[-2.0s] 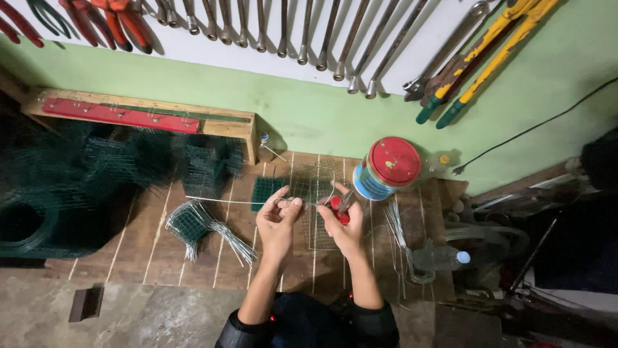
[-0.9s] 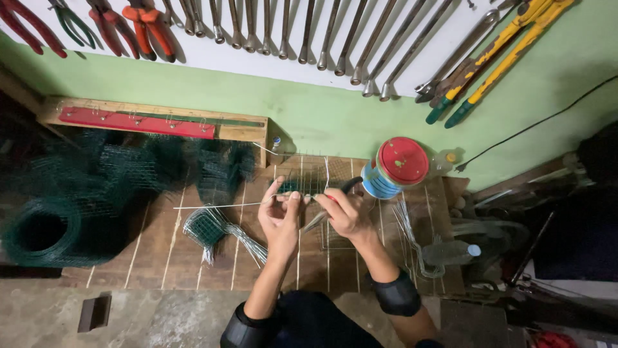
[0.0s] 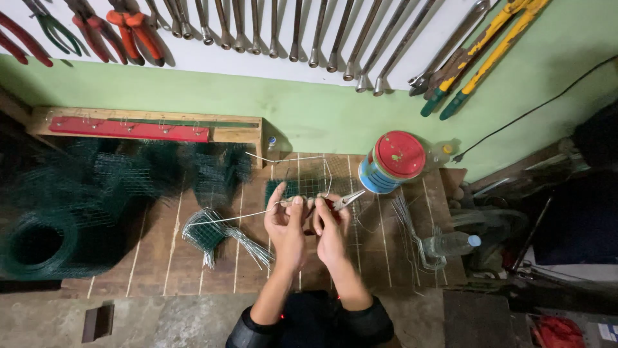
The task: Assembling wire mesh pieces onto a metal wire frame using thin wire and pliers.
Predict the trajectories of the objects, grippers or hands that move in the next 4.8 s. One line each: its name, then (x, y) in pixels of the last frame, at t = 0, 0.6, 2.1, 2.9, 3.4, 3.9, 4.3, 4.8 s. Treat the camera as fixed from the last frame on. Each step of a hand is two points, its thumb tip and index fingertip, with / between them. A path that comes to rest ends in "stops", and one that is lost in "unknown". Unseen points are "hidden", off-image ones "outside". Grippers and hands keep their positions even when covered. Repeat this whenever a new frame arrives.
bent wire frame with mesh piece: (303, 182) (303, 185) (294, 182) (295, 183) (294, 187) (302, 192) (294, 186) (294, 191)
red-handled needle-nose pliers: (338, 204) (335, 204) (316, 206) (319, 209) (323, 205) (333, 195) (335, 191) (318, 215)
left hand: (298, 201)/(285, 184) (308, 203)/(298, 200) (300, 200)/(288, 196) (300, 204)/(286, 200) (297, 205)/(287, 200) (299, 210)/(292, 205) (299, 206)/(287, 201) (304, 207)/(286, 211)
right hand: (320, 201)/(320, 198) (318, 204)/(321, 200) (315, 205)/(308, 204) (317, 205)/(314, 205) (314, 206)/(320, 190) (315, 209)/(326, 190) (314, 206)/(328, 188) (319, 216)/(313, 209)

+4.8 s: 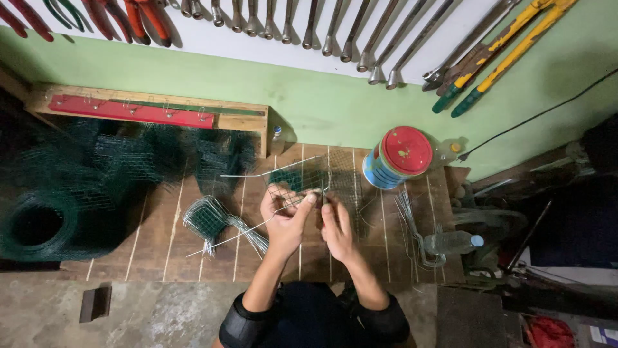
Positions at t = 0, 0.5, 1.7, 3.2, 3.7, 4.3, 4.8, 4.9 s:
bent wire frame with mesh piece: (301, 181) (301, 182) (304, 181) (301, 178) (298, 172) (293, 164) stops
red-handled needle-nose pliers: (324, 206) (322, 212) (340, 197) (323, 215) (318, 198) stops
left hand: (311, 197)/(294, 200) (310, 198)/(292, 202) (311, 199)/(293, 203) (309, 196)/(290, 197) (307, 192)/(288, 194) (304, 180)/(286, 185) (305, 184)/(289, 186) (307, 184)/(291, 185)
right hand: (326, 207)/(319, 200) (326, 205)/(314, 197) (330, 195)/(327, 198) (332, 204)/(320, 219) (322, 201)/(318, 195) (321, 194)/(316, 186) (319, 195)/(311, 201) (319, 195)/(312, 194)

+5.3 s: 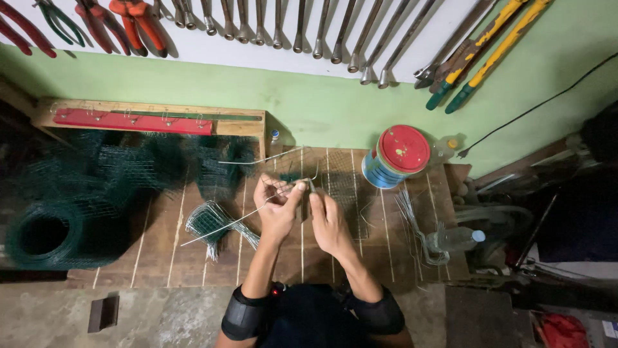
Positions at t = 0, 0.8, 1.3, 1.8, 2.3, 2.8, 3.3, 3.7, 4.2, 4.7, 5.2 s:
bent wire frame with mesh piece: (293, 168) (309, 172) (322, 178) (325, 171) (331, 172) (331, 174) (330, 174) (329, 172) (330, 173) (328, 178) (316, 170)
red-handled needle-nose pliers: (312, 191) (348, 186) (362, 196) (362, 204) (358, 202) (360, 201) (358, 203) (358, 202) (366, 203) (362, 192) (335, 197)
left hand: (300, 186)/(282, 187) (313, 193)/(300, 184) (312, 193)/(298, 175) (317, 193)/(301, 169) (326, 195)/(315, 175) (329, 195)/(317, 177) (333, 198)/(313, 179) (330, 193)/(319, 178) (332, 196)/(325, 183) (334, 195)/(326, 186) (324, 186)/(313, 181)
right hand: (314, 195)/(310, 203) (335, 185)/(328, 181) (348, 179)/(348, 176) (344, 194)/(349, 184) (344, 196)/(349, 191) (348, 194)/(351, 188) (348, 195)/(349, 190) (343, 196)/(346, 188) (342, 197)/(352, 188) (343, 192)/(344, 194) (339, 195)/(329, 190)

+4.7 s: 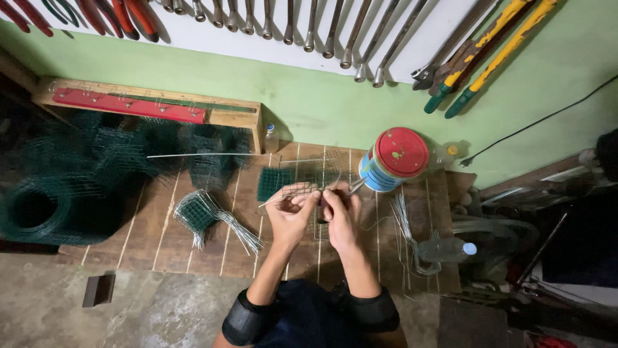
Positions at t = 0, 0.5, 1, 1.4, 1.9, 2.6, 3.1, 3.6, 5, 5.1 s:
bent wire frame with mesh piece: (311, 177) (300, 168) (295, 174) (299, 171) (304, 174) (304, 177) (288, 173) stops
red-handled needle-nose pliers: (346, 194) (318, 197) (315, 200) (331, 191) (343, 179) (339, 179) (315, 195) (309, 204) stops
left hand: (315, 195)/(309, 185) (305, 186)/(295, 180) (303, 188)/(296, 186) (302, 190)/(292, 176) (304, 193)/(297, 181) (303, 198)/(300, 189) (291, 194)/(279, 192) (289, 198)/(276, 187) (289, 196)/(284, 181) (286, 197)/(279, 180)
right hand: (326, 193)/(328, 195) (322, 195)/(314, 190) (314, 207)/(313, 201) (322, 193)/(329, 180) (322, 198)/(331, 176) (316, 199)/(328, 179) (304, 200)/(314, 190) (309, 209)/(308, 200) (306, 204)/(305, 202) (303, 204)/(307, 201)

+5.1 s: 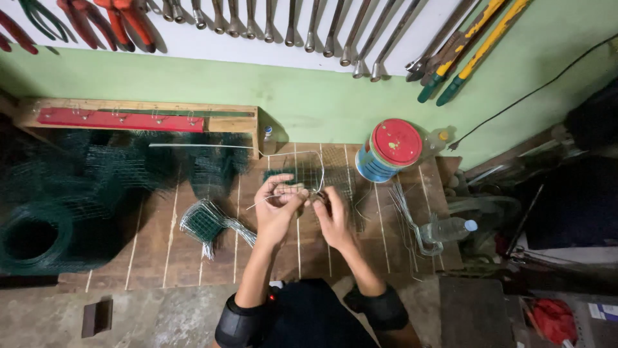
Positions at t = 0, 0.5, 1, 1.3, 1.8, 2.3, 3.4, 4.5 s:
bent wire frame with mesh piece: (300, 172) (309, 189) (299, 172) (300, 166) (287, 164) (288, 164) (298, 175) (281, 170)
red-handled needle-nose pliers: (320, 198) (344, 174) (336, 184) (331, 186) (327, 192) (333, 192) (341, 193) (310, 195)
left hand: (302, 193)/(293, 178) (299, 209)/(305, 197) (285, 182)/(265, 170) (303, 185)/(300, 170) (304, 184)/(301, 171) (306, 184)/(300, 170) (318, 190)/(316, 180) (301, 183)/(297, 173)
right hand: (318, 199)/(320, 195) (333, 170)/(328, 162) (334, 168)/(326, 170) (336, 170)/(323, 166) (324, 178)/(317, 179) (325, 185)/(319, 183) (331, 187)/(334, 185) (314, 189)/(306, 190)

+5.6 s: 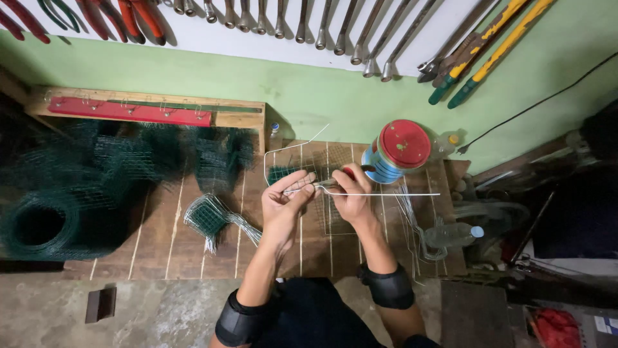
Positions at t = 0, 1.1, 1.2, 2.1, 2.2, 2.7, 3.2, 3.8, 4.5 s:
red-handled needle-nose pliers: (341, 178) (327, 199) (338, 191) (350, 196) (351, 196) (327, 192) (309, 193) (308, 195) (321, 190)
left hand: (309, 189)/(307, 173) (304, 182)/(289, 160) (308, 187)/(295, 161) (312, 194)/(304, 165) (313, 194)/(303, 166) (299, 183)/(296, 163) (304, 184)/(300, 165) stops
right hand: (324, 186)/(333, 173) (314, 197)/(313, 191) (323, 190)/(322, 179) (344, 186)/(335, 191) (345, 186)/(335, 192) (331, 190)/(322, 186) (315, 192)/(304, 189) (314, 190)/(307, 194) (314, 187)/(321, 176)

